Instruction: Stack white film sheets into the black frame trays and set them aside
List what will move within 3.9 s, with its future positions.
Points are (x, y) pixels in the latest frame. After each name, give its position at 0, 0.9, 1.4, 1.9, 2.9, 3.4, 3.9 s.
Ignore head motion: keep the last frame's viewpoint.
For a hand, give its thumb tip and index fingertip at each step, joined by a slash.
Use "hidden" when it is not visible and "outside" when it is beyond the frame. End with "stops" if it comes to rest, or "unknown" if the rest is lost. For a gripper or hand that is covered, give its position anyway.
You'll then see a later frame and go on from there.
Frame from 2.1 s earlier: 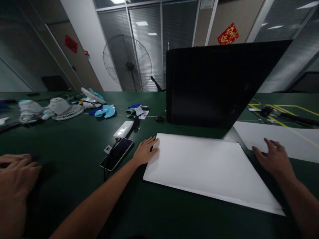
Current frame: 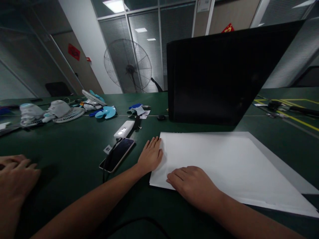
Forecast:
translucent white film sheet: (222, 165) (215, 165) (215, 165) (213, 165) (216, 164) (215, 166) (214, 164)
right hand: (171, 181)/(171, 181) (266, 150)/(264, 145) (269, 148)/(266, 148) (252, 151)/(254, 143) (263, 153)/(261, 147) unknown

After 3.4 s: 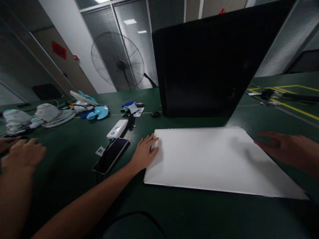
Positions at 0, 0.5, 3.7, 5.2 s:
translucent white film sheet: (209, 159) (207, 158) hidden (306, 131)

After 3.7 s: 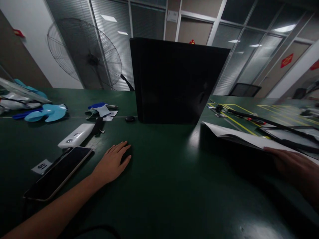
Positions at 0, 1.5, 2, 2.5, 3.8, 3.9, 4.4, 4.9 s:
translucent white film sheet: hidden (237, 136) (237, 136) (240, 136) (236, 115) (235, 116) (172, 160) (172, 165)
black frame tray: hidden hidden (155, 176) (164, 168) stops
left hand: (130, 156)/(130, 146) (129, 154)/(130, 146) (127, 150)/(128, 152) (134, 161)/(130, 147) (133, 156)/(128, 144) (132, 155)/(127, 143) (123, 146)/(127, 141) (96, 140)/(118, 138)

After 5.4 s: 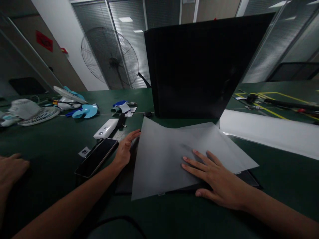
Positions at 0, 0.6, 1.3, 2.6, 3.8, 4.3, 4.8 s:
translucent white film sheet: (269, 131) (269, 131) (269, 131) (268, 132) (178, 158) stops
translucent white film sheet: (187, 157) (177, 163) (179, 157) (180, 160) hidden hidden hidden
left hand: (126, 140)/(139, 131) (144, 142)/(137, 131) (141, 146)/(142, 134) (145, 145)/(146, 143) (147, 147)/(141, 134) (145, 147)/(144, 138) (145, 146)/(144, 140)
right hand: (196, 194)/(182, 165) (210, 172)/(198, 152) (212, 163)/(203, 154) (248, 135)/(247, 138) (208, 164)/(201, 157) (216, 155)/(210, 152) (238, 138)/(235, 133)

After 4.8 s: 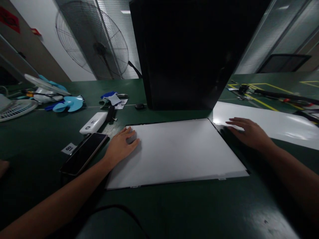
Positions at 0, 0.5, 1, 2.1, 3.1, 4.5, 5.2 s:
glossy opaque white sheet: (267, 124) (267, 124) (278, 132) (218, 130) (179, 151) (171, 153) (171, 153)
right hand: (230, 128)/(227, 123) (230, 127)/(233, 123) (228, 127)/(239, 121) (203, 146)/(206, 130) (206, 145)/(202, 140) (216, 136)/(212, 135) (217, 134)/(213, 132)

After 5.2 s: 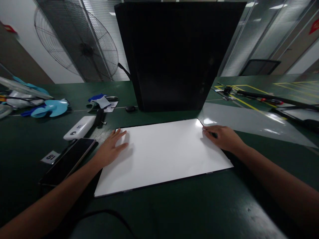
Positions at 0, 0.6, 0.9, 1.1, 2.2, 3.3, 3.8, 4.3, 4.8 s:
clear glossy film sheet: (252, 123) (255, 124) (258, 127) (259, 128) (196, 138) (168, 152) (159, 153) stops
right hand: (205, 133)/(201, 131) (215, 126)/(219, 120) (216, 125)/(221, 120) (223, 121)/(227, 118) (200, 139)/(195, 137) (193, 151)/(187, 143) (190, 169)/(180, 147) stops

